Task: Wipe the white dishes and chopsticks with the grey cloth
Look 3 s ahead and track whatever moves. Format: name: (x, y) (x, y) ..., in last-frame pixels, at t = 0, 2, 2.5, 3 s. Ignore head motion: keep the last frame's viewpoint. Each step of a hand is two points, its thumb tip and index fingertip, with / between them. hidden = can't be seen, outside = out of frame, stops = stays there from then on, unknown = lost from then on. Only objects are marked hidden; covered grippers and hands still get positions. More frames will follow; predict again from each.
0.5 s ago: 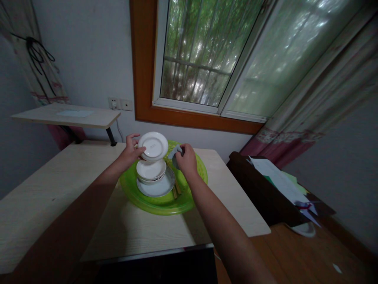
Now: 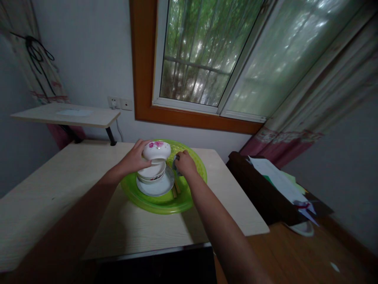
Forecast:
grey cloth: (176, 163) (170, 176) (173, 175) hidden
white bowl with pink flowers: (157, 151) (148, 160) (148, 161) (148, 164)
left hand: (151, 162)/(153, 143) (147, 176)/(148, 171) (147, 175)/(149, 172) (146, 177)/(147, 174)
right hand: (178, 160)/(176, 158) (173, 168)/(174, 169) (174, 169)/(176, 167) unknown

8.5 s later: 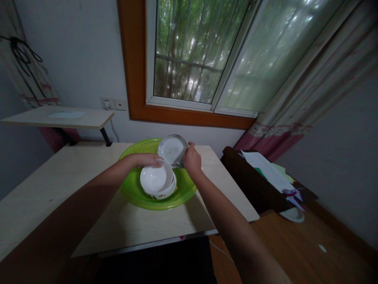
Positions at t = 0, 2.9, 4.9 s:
white plate with patterned rim: (173, 150) (170, 159) (169, 160)
left hand: (162, 169)/(165, 168) (151, 184)/(158, 181) (162, 179)/(164, 178)
right hand: (189, 150)/(189, 145) (185, 156)/(184, 153) (183, 156)/(182, 154)

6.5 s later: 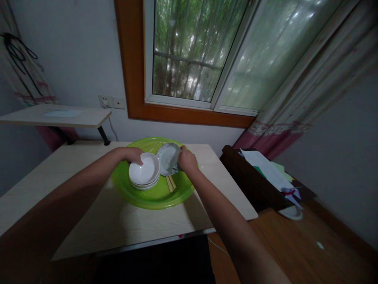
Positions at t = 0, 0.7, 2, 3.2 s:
grey cloth: (174, 163) (182, 157) (170, 149) (143, 168)
white plate with patterned rim: (169, 159) (174, 146) hidden (146, 149)
left hand: (143, 166)/(144, 163) (148, 159)/(152, 157) unknown
right hand: (183, 153)/(181, 150) (191, 148)/(192, 144) (173, 141)/(182, 137) (148, 167)/(136, 167)

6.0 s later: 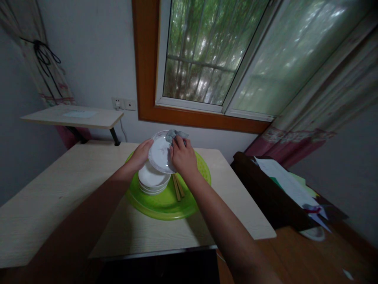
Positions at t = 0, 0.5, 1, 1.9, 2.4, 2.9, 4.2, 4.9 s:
grey cloth: (175, 137) (163, 154) (159, 150) (168, 156) (154, 154) (160, 147) (153, 156) (155, 155)
right hand: (170, 148)/(171, 141) (166, 158)/(167, 161) (159, 159)/(155, 153) (170, 155)/(172, 160) (157, 168)/(152, 159) (165, 156)/(160, 146) (159, 165)/(156, 162) (161, 164)/(153, 160)

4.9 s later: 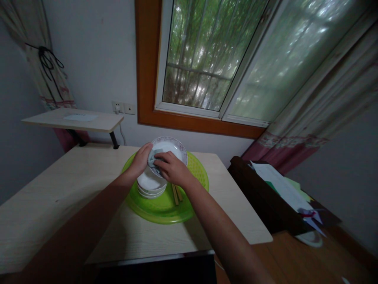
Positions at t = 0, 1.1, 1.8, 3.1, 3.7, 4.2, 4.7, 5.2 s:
grey cloth: (154, 159) (156, 156) (171, 148) (160, 164) (174, 153) (175, 149) (170, 149) (169, 149)
white plate with patterned rim: (168, 155) (168, 157) (166, 160) (159, 149) (160, 150) (164, 159) (166, 166) (165, 165)
left hand: (152, 144)/(155, 146) (153, 145)/(156, 146) (156, 146)/(160, 146) (141, 140)/(145, 140) (144, 141)/(148, 141) (152, 145)/(156, 146) (158, 149)/(162, 150) (156, 149)/(160, 148)
right hand: (160, 167)/(152, 163) (156, 166)/(151, 157) (172, 154)/(172, 145) (162, 167)/(163, 166) (177, 154)/(177, 152) (179, 152)/(177, 147) (174, 155)/(170, 148) (174, 154)/(172, 145)

